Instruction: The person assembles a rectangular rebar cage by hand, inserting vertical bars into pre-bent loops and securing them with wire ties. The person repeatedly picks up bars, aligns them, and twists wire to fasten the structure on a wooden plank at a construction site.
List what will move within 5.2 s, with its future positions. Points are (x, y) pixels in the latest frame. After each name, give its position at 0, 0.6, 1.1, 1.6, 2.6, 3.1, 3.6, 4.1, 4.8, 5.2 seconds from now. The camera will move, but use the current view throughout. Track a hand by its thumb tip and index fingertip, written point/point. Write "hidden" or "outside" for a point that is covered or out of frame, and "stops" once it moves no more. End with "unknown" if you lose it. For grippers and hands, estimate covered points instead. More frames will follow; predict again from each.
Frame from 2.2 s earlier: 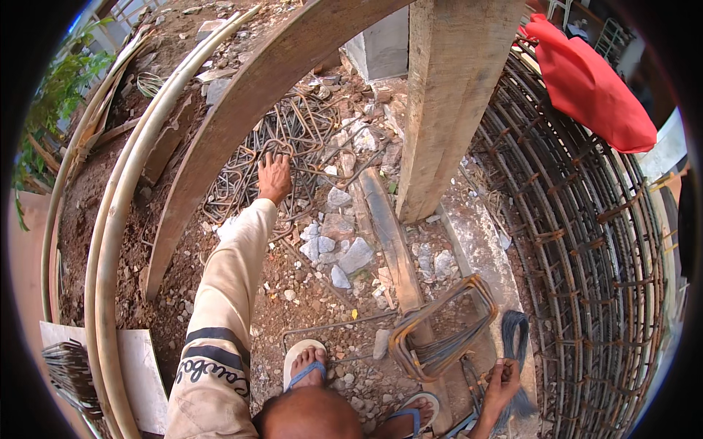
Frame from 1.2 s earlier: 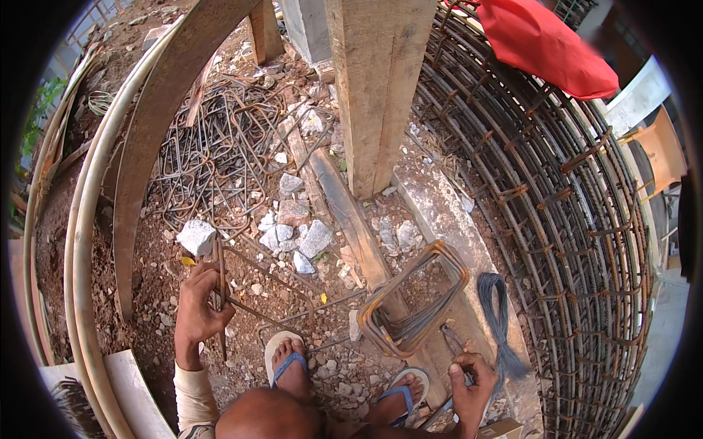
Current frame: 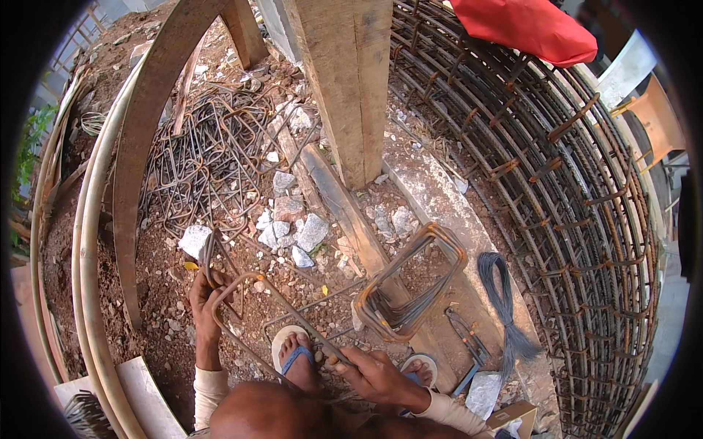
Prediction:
rectangular rebar loop: (275, 327) (445, 228) (437, 227) (430, 198) (419, 275) (417, 276) hidden hidden hidden hidden
rectangular rebar loop: (225, 283) (279, 267) (272, 262) (294, 283) (294, 283) (294, 283) (304, 272) (301, 249) (361, 262) (406, 272)
left hand: (220, 285)/(217, 279) (295, 269)/(295, 275) (284, 260)/(280, 269) (387, 353)/(401, 318) (385, 339)/(407, 325) (398, 339)/(408, 325) (289, 276)/(281, 260) (287, 265)/(286, 256) (326, 288)/(331, 274) (384, 281)/(397, 268)
right hand: (336, 366)/(331, 352) (484, 273)/(460, 274) (478, 270)/(455, 272) (448, 264)/(420, 258) (456, 272)/(456, 283) (458, 272)/(470, 268) (454, 281)/(458, 271) (440, 291)/(442, 286) (439, 293)/(441, 282) (471, 273)/(446, 277)

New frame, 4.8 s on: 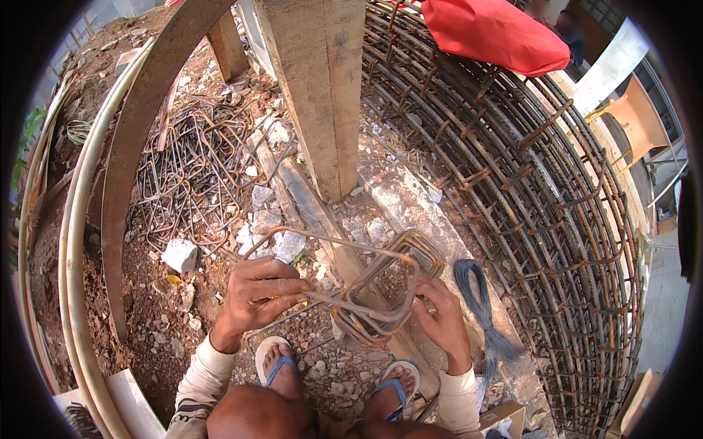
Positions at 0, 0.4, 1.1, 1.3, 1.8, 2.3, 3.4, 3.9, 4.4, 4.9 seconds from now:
rectangular rebar loop: (335, 272) (379, 281) (392, 264) (398, 256) (394, 254) (479, 255) (400, 278) (411, 280) hidden hidden
stack of rectangular rebar loops: (388, 288) (388, 288) (388, 288) (388, 288) (388, 288) (388, 288) (388, 288) (411, 284) (412, 277) (388, 282)
left hand: (303, 298)/(307, 285) (358, 290)/(370, 278) (368, 273)/(383, 259) (364, 272)/(379, 256) (367, 304)/(377, 260) (357, 306)/(361, 241) (355, 295)/(363, 246) (387, 279)/(392, 270) (416, 307)/(395, 281) (402, 300)/(382, 267)
right hand: (415, 300)/(416, 290) (445, 280)/(421, 284) (424, 293)/(413, 290) (430, 289)/(418, 291) (443, 283)/(431, 291) (443, 314)/(465, 261) (365, 319)/(366, 298) (356, 327)/(359, 298) (330, 324)/(337, 289) (422, 314)/(423, 310)

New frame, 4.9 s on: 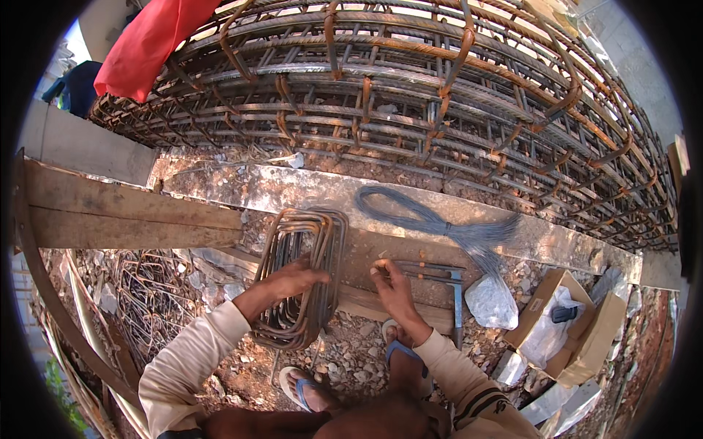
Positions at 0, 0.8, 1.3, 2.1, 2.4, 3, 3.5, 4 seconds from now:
left hand: (328, 278)/(306, 258) (324, 291)/(299, 262) (322, 293)/(297, 266) (328, 295)/(305, 272) (329, 289)/(302, 268) (329, 290)/(300, 269) (331, 283)/(300, 267) (332, 282)/(299, 261)
right hand: (369, 270)/(370, 264) (456, 242)/(456, 237) (412, 217)/(413, 209) (369, 200)/(375, 198) (351, 299)/(347, 292) (336, 358)/(330, 353) (494, 309)/(482, 296) (404, 271)/(391, 260)

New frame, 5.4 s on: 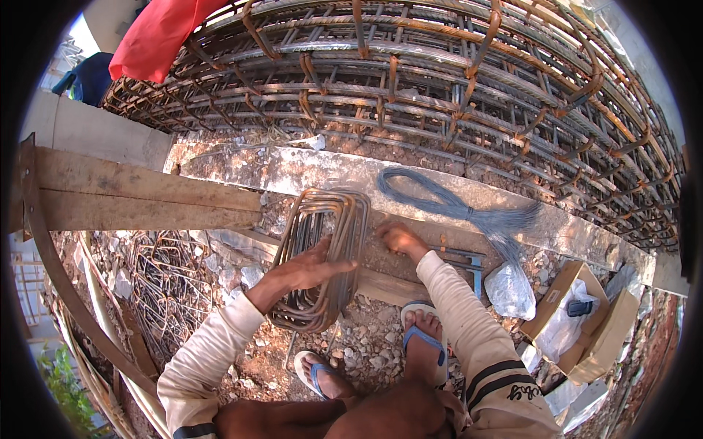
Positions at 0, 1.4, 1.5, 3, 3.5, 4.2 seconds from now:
short piece of tie wire: hidden hidden hidden (380, 231) (375, 232) (385, 254)
left hand: (354, 265)/(321, 238) (355, 265)/(332, 246) (355, 265)/(334, 247) (355, 258)/(332, 246) (360, 259)/(350, 238) (356, 257)/(339, 243)
right hand: (383, 239)/(375, 237) (440, 256)/(436, 247) (437, 255)/(432, 247) (390, 238)/(382, 226) (376, 243)/(366, 238) (404, 259)/(385, 251)

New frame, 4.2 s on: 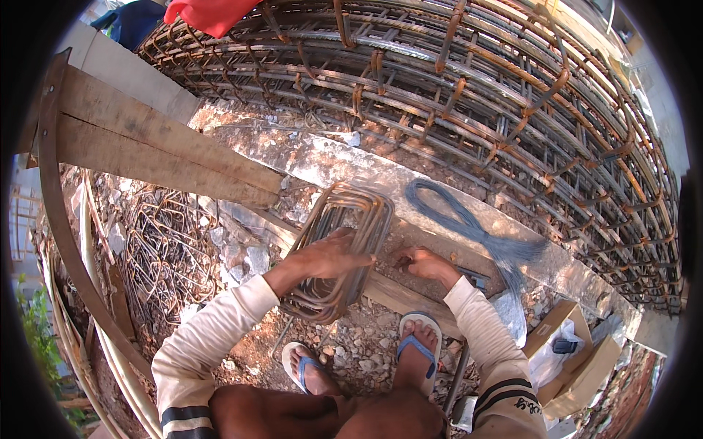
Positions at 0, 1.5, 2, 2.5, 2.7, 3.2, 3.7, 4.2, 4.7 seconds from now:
short piece of tie wire: (393, 261) (370, 268) (377, 261) (409, 259) (385, 263) (374, 239) (380, 239) (380, 244) (381, 247)
left hand: (375, 257)/(356, 241) (363, 266)/(369, 236) (364, 268)/(361, 239) (363, 263)/(358, 234) (366, 267)/(361, 236) (370, 266)/(364, 233) (354, 318)/(337, 286) (346, 333)/(329, 304) (351, 328)/(332, 308)
right hand: (410, 269)/(393, 258) (388, 277)/(375, 268) (395, 267)/(387, 259) (418, 258)/(415, 251) (400, 274)/(391, 265) (393, 255)/(378, 246) (396, 253)/(380, 245) (400, 261)/(385, 253) (402, 259)/(389, 252)

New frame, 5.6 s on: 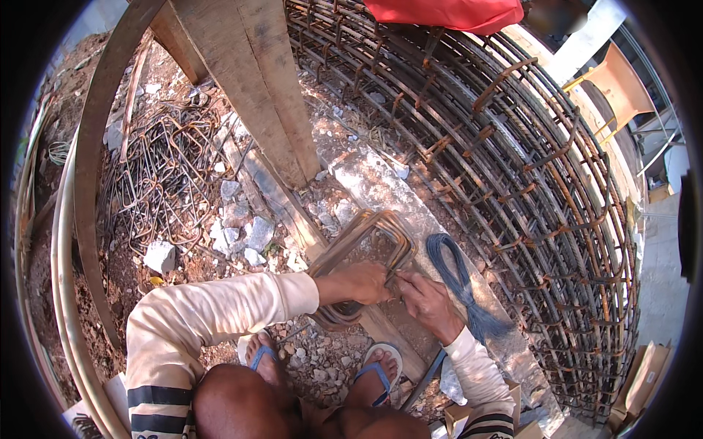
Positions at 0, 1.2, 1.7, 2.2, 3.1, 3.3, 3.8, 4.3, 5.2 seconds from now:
looped bundle of tie wire: (462, 289) (462, 289) (462, 289) (462, 289) (445, 258) (443, 259) (449, 267) (454, 271) (454, 273)
left hand: (388, 298)/(373, 283) (390, 296)/(379, 275) (389, 295)/(380, 281) (391, 294)/(380, 286) (383, 293)/(373, 266) (386, 295)/(375, 262) (390, 233)/(392, 209) (438, 235)/(444, 213) (457, 184)/(453, 194)
right hand: (407, 295)/(398, 280) (411, 283)/(404, 268) (403, 271)/(406, 270) (423, 280)/(407, 266) (445, 249)/(447, 249) (445, 242)/(450, 242) (461, 234)/(461, 234) (454, 219)/(454, 217) (453, 292)/(466, 270)

